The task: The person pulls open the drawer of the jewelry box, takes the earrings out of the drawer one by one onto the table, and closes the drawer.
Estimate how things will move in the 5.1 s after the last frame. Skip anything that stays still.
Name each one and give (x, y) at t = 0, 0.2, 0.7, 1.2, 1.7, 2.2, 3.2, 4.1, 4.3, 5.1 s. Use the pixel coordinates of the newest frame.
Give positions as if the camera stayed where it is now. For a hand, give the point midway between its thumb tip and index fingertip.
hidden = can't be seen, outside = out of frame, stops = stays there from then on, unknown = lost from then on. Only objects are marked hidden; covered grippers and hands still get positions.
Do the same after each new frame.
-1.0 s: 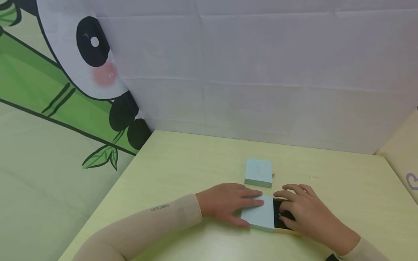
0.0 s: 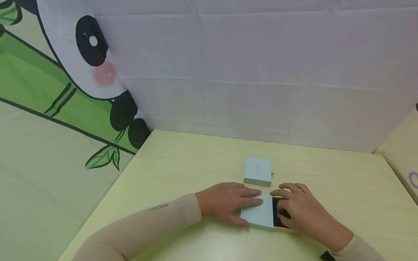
tiny silver earring: hidden hidden hidden hidden (279, 189) (282, 189) (288, 190) (292, 182) (293, 182) (297, 178)
right hand: (274, 214) (274, 212) (276, 206) (275, 209) (276, 194) (278, 193) (283, 194) (288, 187) (290, 188) (295, 185)

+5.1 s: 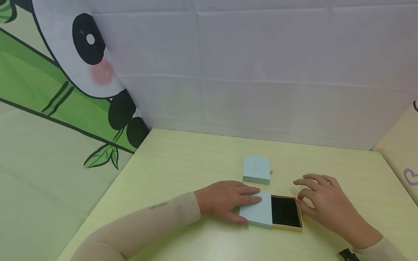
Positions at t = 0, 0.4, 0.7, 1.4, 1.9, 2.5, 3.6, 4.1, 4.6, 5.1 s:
tiny silver earring: (297, 199) (301, 197) (304, 197) (308, 200) (310, 200) (312, 202) (316, 205) hidden hidden hidden
right hand: (295, 203) (298, 201) (301, 201) (305, 204) (306, 204) (308, 205) (312, 208) (314, 208) (314, 207) (315, 204)

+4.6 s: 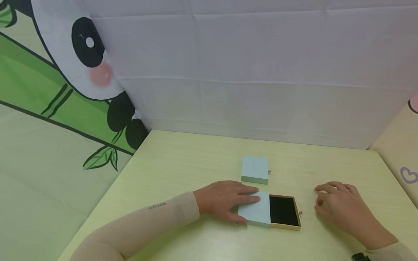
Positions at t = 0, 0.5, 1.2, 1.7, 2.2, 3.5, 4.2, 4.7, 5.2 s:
right hand: (311, 207) (312, 204) (312, 206) (308, 208) (299, 214) (294, 215) (293, 214) stops

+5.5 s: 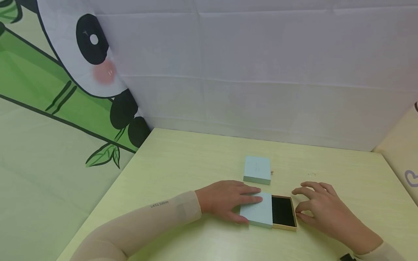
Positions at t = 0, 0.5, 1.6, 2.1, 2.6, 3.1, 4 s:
right hand: (292, 216) (290, 215) (286, 215) (285, 217) (283, 217) (281, 216) (276, 216)

